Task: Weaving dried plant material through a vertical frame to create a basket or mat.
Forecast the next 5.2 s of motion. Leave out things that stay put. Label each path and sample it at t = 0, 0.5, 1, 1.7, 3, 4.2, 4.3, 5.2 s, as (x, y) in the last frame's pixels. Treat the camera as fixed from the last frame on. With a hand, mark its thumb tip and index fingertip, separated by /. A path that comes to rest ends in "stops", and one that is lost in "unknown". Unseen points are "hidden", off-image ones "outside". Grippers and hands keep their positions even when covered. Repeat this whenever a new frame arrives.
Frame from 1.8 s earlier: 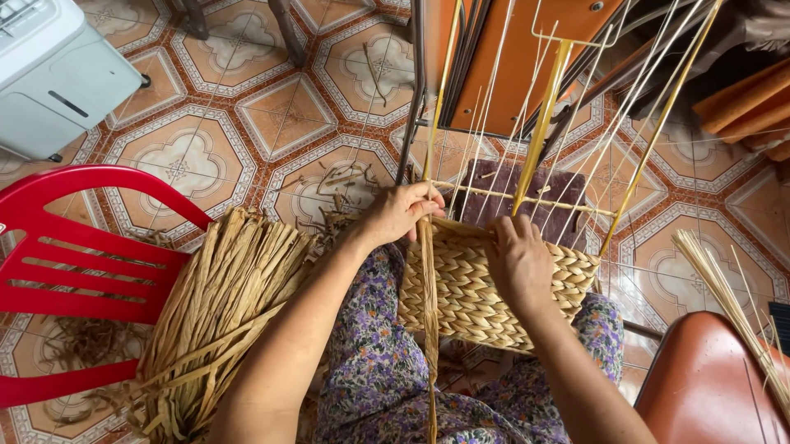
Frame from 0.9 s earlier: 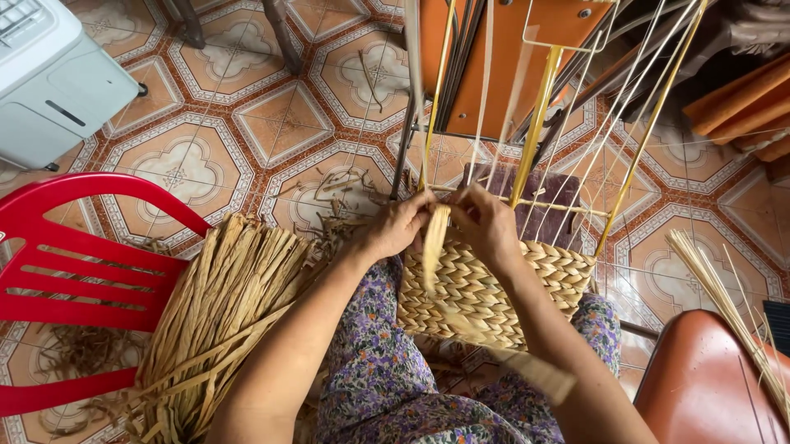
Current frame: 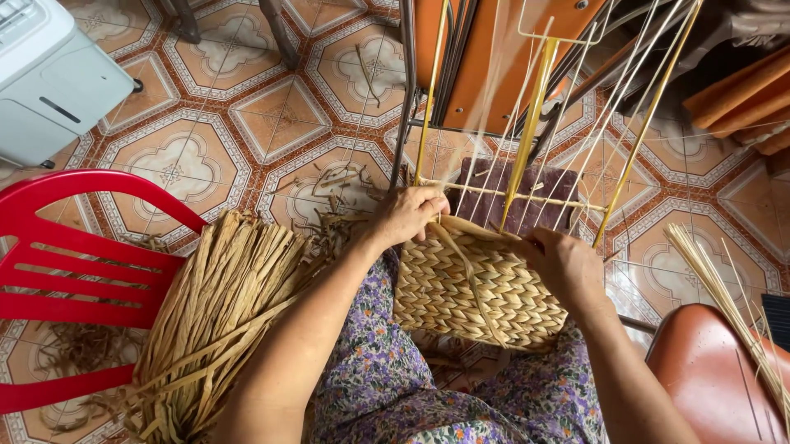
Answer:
dried water hyacinth strand: (494, 238) (510, 249) (548, 252) (502, 234) (534, 231) (519, 242) (525, 244) (511, 242)
left hand: (445, 205)/(446, 210) (443, 204)/(436, 196) (446, 208)/(442, 209) (453, 217)/(462, 215) (455, 212)/(459, 211) (465, 219)/(462, 220) (465, 216)/(464, 221) (465, 217)/(472, 206)
right hand: (514, 244)/(528, 249) (466, 265)/(471, 261) (474, 210)/(469, 206) (492, 229)/(501, 218) (482, 210)/(478, 208) (540, 252)/(514, 248) (535, 245)/(512, 237) (495, 258)/(498, 253)

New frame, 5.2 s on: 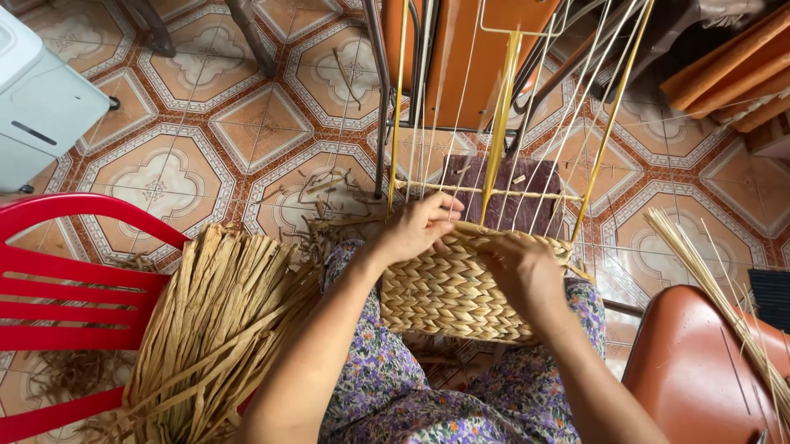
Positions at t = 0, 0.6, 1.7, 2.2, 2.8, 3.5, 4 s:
dried water hyacinth strand: (494, 237) (494, 226) (501, 237) (518, 191) (509, 204) (499, 206) (521, 228)
left hand: (447, 215)/(454, 203) (454, 209)/(457, 209) (469, 227)/(476, 204) (473, 234)/(470, 237) (466, 217)/(466, 226) (465, 217)/(466, 216) (396, 206)/(410, 208)
right hand: (479, 254)/(482, 248) (472, 215)/(467, 214) (507, 250)/(508, 242) (480, 224)/(488, 213) (497, 205)/(498, 198) (517, 220)/(510, 222) (562, 227)/(549, 224)

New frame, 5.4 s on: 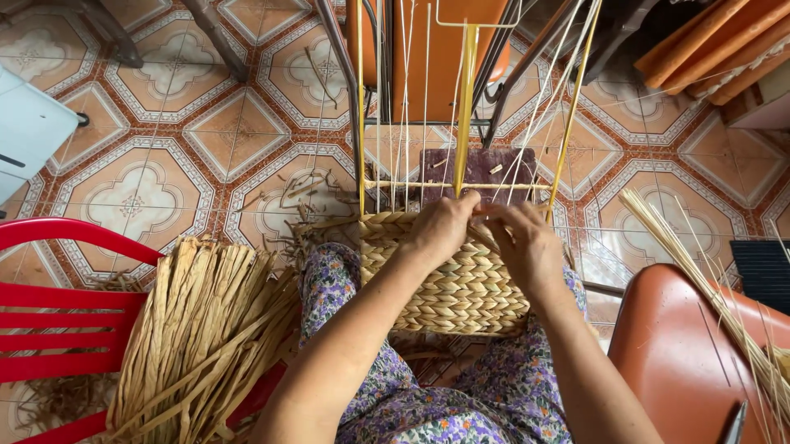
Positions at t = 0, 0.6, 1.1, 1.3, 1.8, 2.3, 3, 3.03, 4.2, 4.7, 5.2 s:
dried water hyacinth strand: (488, 216) (494, 237) (552, 184) (530, 240) (507, 222) (512, 232) (504, 217) (504, 214) (523, 233) stops
long dried water hyacinth strand: (204, 368) (204, 368) (204, 368) (204, 368) (204, 368) (204, 368) (204, 368) (204, 368) (204, 368) (206, 363) (223, 336)
left hand: (467, 209)/(472, 209) (474, 201)/(477, 204) (475, 209)/(472, 214) (474, 215)/(478, 215) (479, 216)/(490, 215) (475, 208)/(474, 204) (497, 218)/(495, 216) (497, 218)/(495, 216) (316, 244)/(317, 231) (263, 318)/(254, 306) (249, 288)/(256, 290)
right hand: (487, 224)/(487, 213) (502, 248)/(514, 240) (503, 215)/(499, 208) (511, 200)/(506, 198) (523, 226)/(525, 212) (526, 243)/(541, 231) (513, 218)/(512, 205) (512, 218)/(512, 208) (543, 231)/(548, 225) (563, 243)/(559, 240) (549, 244)/(546, 245)

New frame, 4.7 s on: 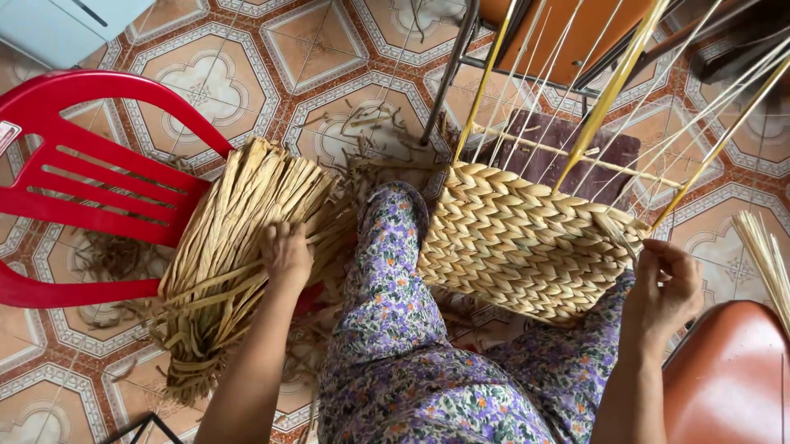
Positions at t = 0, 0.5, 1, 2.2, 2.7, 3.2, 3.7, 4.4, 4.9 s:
dried water hyacinth strand: (620, 234) (618, 231) (608, 229) (618, 255) (624, 263) (627, 248) hidden hidden hidden
long dried water hyacinth strand: (253, 269) (274, 248) (273, 255) (474, 244) outside (762, 329) (751, 321) (737, 320) (733, 313)
left hand: (310, 243)/(304, 230) (305, 210)/(310, 215) (297, 221)/(298, 220) (492, 248)/(487, 241) (597, 213)/(598, 201) (597, 215)/(596, 211) (602, 198)/(595, 194) (600, 203)/(603, 205) (600, 204)/(601, 209)
right hand: (652, 254)/(649, 250) (639, 251)/(635, 252) (612, 249)/(613, 246) (741, 251)/(728, 244) outside (631, 222)/(632, 215) (622, 224)/(641, 222) (637, 214)/(635, 207) (666, 224)/(651, 215)

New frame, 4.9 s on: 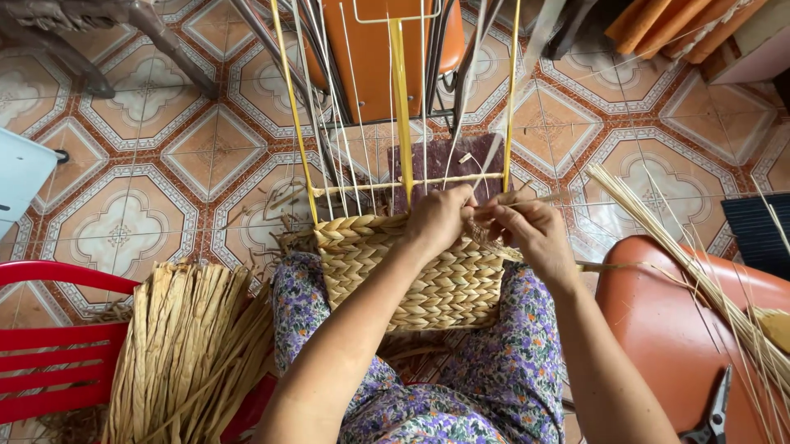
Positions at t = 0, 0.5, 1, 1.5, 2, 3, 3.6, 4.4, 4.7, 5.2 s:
long dried water hyacinth strand: (580, 265) (582, 265) (594, 267) (577, 218) (498, 191) (509, 220) stops
thin pale bamboo stick: hidden hidden hidden hidden hidden hidden (751, 333) (752, 209) (647, 190) (596, 155)
left hand: (466, 204)/(469, 208) (468, 200)/(470, 198) (485, 213)/(485, 212) (480, 213)/(476, 211) (482, 207)/(482, 205) (438, 219)/(442, 204) (403, 245)/(410, 239) (525, 311)/(532, 289) (530, 323)/(541, 327) (450, 223)/(469, 226)
right hand: (505, 208)/(493, 205) (516, 214)/(522, 207) (498, 222)/(504, 216) (503, 207)/(506, 191) (528, 212)/(520, 214) (642, 256)/(641, 245) (736, 328)/(748, 331) (737, 209)/(737, 204) (645, 192)/(650, 179) (568, 169)/(561, 164)

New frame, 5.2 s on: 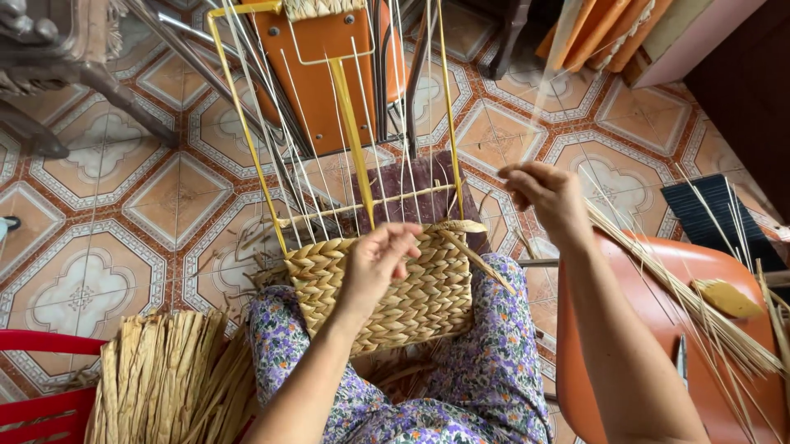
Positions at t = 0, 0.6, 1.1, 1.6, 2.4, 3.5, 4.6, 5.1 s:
long dried water hyacinth strand: (462, 227) (462, 227) (465, 230) (468, 230) (453, 199) (477, 221) (466, 223) (459, 212)
thin pale bamboo stick: (525, 160) (464, 154) (447, 158) (429, 147) stops
left hand: (407, 239)/(425, 240) (454, 248)/(454, 248) (447, 220)/(443, 206) (452, 216)/(450, 217) (451, 216)/(443, 218) (447, 214)/(440, 205) (446, 212)/(461, 203) (454, 201)/(448, 197)
right hand: (510, 176)/(504, 171) (461, 173)/(453, 162) (447, 183)/(442, 174) (472, 250)/(473, 250) (462, 217)/(451, 205) (497, 204)/(489, 205) (470, 223)/(465, 221) (465, 237)/(451, 217)

